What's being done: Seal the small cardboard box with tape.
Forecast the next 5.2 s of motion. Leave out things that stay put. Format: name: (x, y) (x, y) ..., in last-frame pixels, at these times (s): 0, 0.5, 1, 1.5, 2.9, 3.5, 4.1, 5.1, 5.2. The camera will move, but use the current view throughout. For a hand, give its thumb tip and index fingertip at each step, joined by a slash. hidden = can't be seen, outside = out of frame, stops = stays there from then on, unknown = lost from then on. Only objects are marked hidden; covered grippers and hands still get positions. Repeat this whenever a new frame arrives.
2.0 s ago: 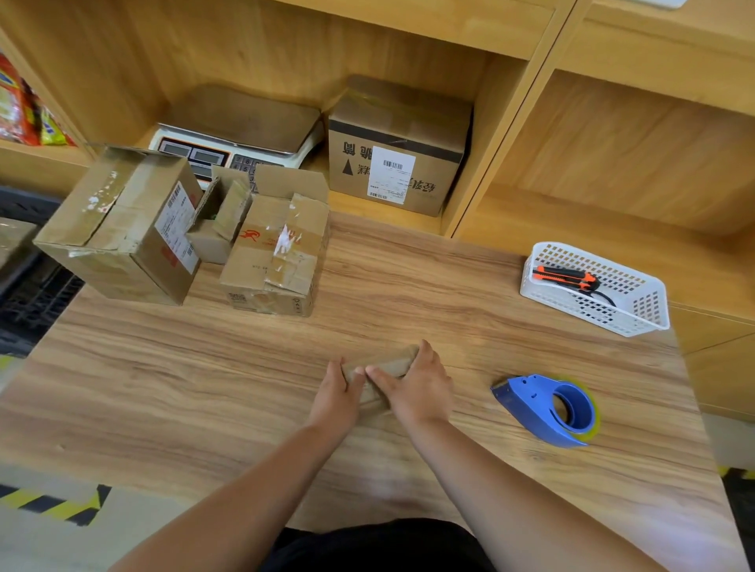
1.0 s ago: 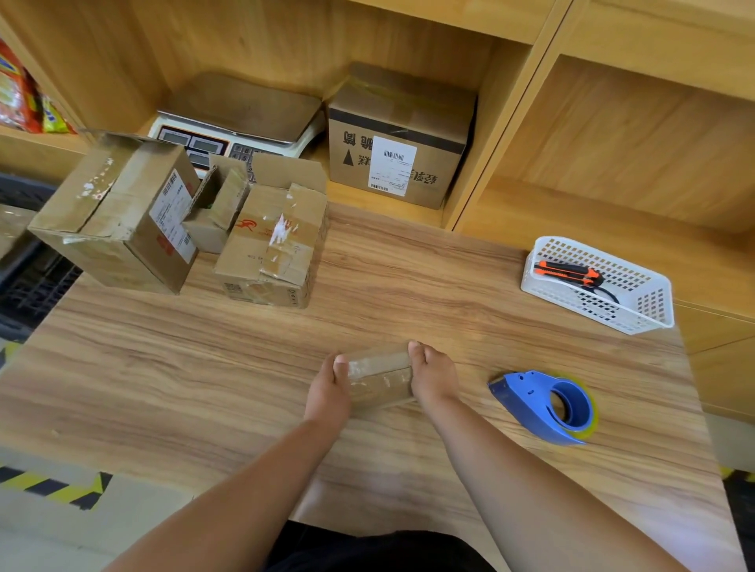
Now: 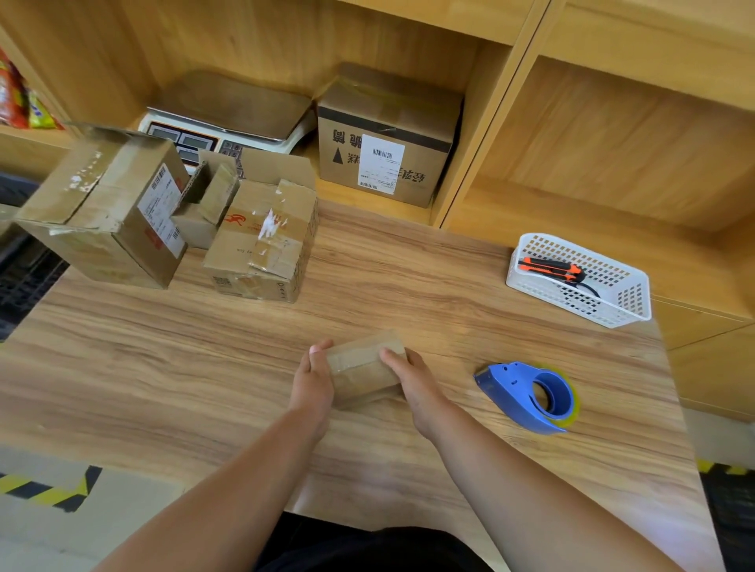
small taped cardboard box: (365, 369) (380, 360) (385, 366) (383, 366) (382, 365) (382, 347) (365, 360) (368, 353) (370, 353)
left hand: (315, 344)/(332, 337) (377, 359)/(361, 319) (391, 383)/(391, 313) (385, 338)/(392, 322) (372, 325)/(379, 320) (406, 363)/(354, 311) (351, 401)/(333, 331) (356, 344)/(331, 332) (368, 348)/(342, 339)
right hand: (380, 350)/(386, 353) (364, 387)/(399, 308) (381, 361)/(390, 337) (393, 336)/(390, 336) (407, 334)/(393, 339) (413, 323)/(405, 307) (348, 354)/(408, 340) (362, 347)/(407, 351) (368, 345)/(406, 351)

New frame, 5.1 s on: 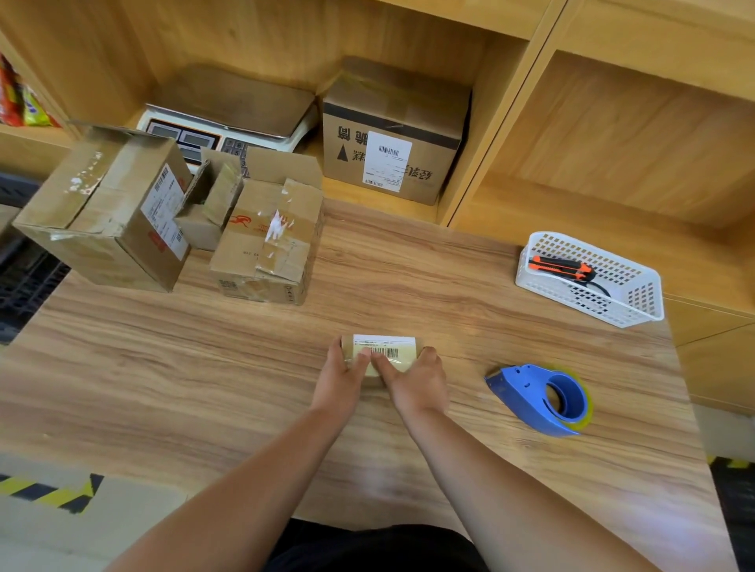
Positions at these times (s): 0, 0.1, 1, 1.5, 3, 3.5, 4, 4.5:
small taped cardboard box: (380, 357) (381, 357) (385, 361) (384, 360) (395, 363) (389, 366) (394, 365) (369, 377)
left hand: (368, 349)/(341, 336) (380, 353)/(352, 343) (352, 341)/(351, 349) (345, 340)/(347, 344) (378, 358)/(375, 327) (376, 357)/(375, 328) (376, 357)/(379, 330) (345, 367)/(343, 339)
right hand: (374, 352)/(419, 355) (380, 350)/(418, 355) (423, 336)/(418, 356) (423, 340)/(420, 360) (401, 352)/(405, 344) (386, 329)/(402, 338) (406, 341)/(400, 343) (418, 356)/(415, 354)

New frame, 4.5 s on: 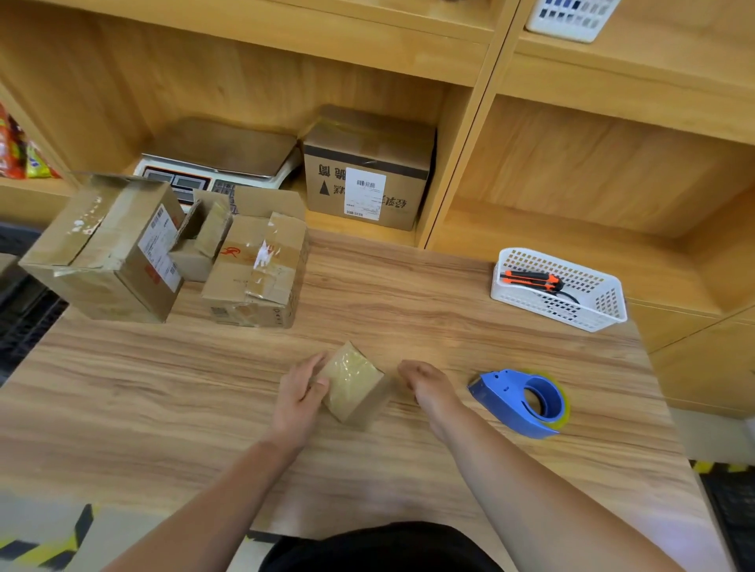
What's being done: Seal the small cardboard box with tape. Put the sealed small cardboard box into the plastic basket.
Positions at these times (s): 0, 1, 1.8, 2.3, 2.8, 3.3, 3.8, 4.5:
small taped cardboard box: (353, 384) (308, 377) (62, 480) outside outside outside outside outside
left hand: (329, 375)/(328, 352) (245, 396)/(252, 372) outside outside outside outside outside outside
right hand: (399, 364)/(397, 363) (312, 385)/(308, 371) outside outside outside outside outside outside

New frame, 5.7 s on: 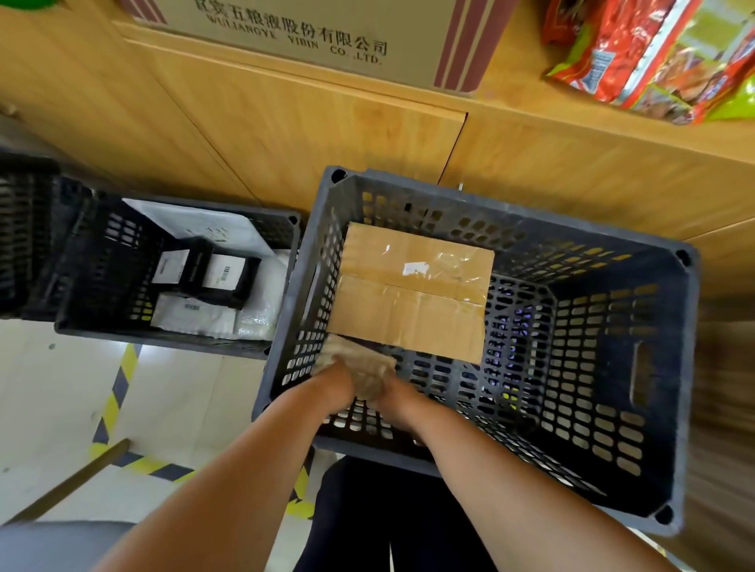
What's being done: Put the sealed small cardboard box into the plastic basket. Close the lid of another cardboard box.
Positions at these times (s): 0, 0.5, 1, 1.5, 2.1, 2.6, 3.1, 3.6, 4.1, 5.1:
small taped cardboard box: (356, 364) (355, 362) (336, 347) (336, 347) (336, 347) (336, 347) (336, 347) (336, 347) (336, 347) hidden
left hand: (341, 379)/(331, 359) (357, 377)/(363, 362) (522, 374)/(533, 344) outside unknown
right hand: (374, 395)/(380, 373) (383, 388)/(379, 378) (596, 410)/(563, 377) outside unknown

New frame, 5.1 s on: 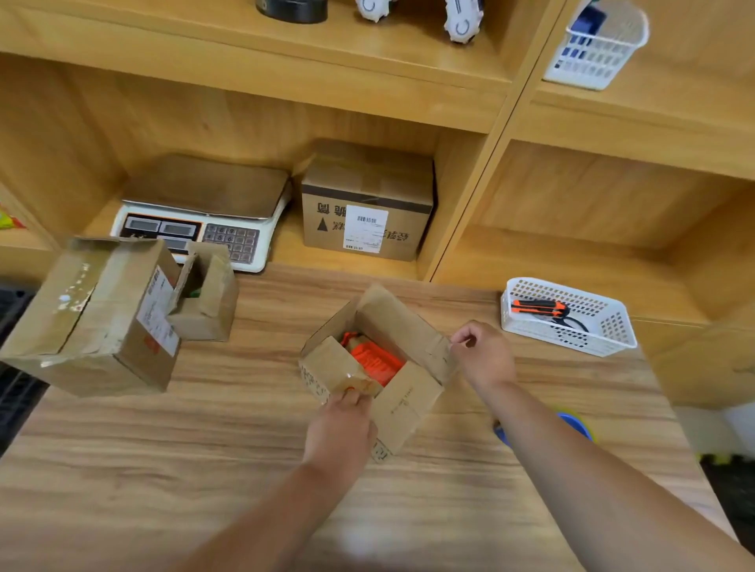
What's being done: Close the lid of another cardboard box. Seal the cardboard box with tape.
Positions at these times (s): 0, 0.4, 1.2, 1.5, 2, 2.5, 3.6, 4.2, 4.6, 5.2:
cardboard box with red logo: (375, 373) (376, 363) (387, 381) (387, 381) (382, 386) (378, 389) (386, 413) (391, 429) (407, 428) (410, 431)
blue tape dispenser: (566, 428) (566, 428) (566, 428) (566, 428) (566, 428) (566, 428) (566, 428) (549, 438) (546, 439) (503, 389)
left hand: (371, 409)/(371, 389) (412, 414)/(419, 423) (363, 369)/(358, 346) (346, 370)/(333, 334) (375, 410)/(354, 370) (372, 382)/(351, 316) (372, 426)/(342, 395) (377, 433)/(351, 386) (392, 418)/(369, 382) (395, 416)/(378, 382)
right hand: (454, 346)/(451, 345) (433, 350)/(440, 345) (440, 379)/(441, 351) (461, 367)/(438, 352) (420, 386)/(448, 325) (413, 382)/(416, 362) (421, 424)/(438, 362) (520, 475)/(530, 432) (554, 459)/(558, 439) (519, 416)/(522, 386)

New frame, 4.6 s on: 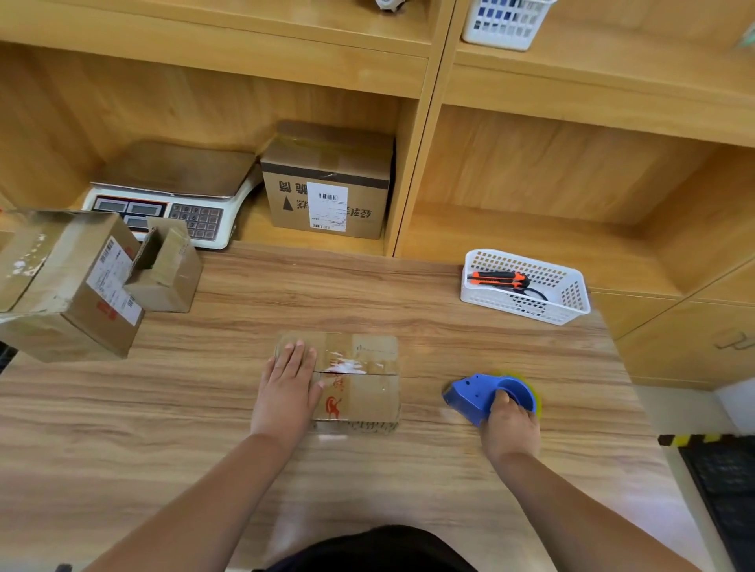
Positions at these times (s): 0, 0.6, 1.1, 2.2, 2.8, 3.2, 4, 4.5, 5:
blue tape dispenser: (491, 399) (430, 344) (400, 335) (427, 338) (422, 339) (419, 321) (484, 383) stops
strip of clear tape: hidden hidden hidden (361, 314) (362, 310) (373, 315) (394, 324) (366, 318) (371, 324)
left hand: (322, 370)/(307, 340) (325, 368)/(313, 339) (375, 349)/(377, 322) (342, 290)/(342, 301) (337, 281)/(343, 299) (361, 319)/(366, 331) (351, 303)/(362, 300) (338, 298)/(349, 294) (343, 308)/(356, 303)
right hand: (491, 413)/(497, 396) (439, 364)/(451, 340) (418, 360)/(422, 325) (439, 325)/(429, 322) (430, 328)/(448, 344) (423, 310)/(441, 318) (426, 317)/(424, 318) (388, 312)/(393, 318) (393, 320)/(396, 325)

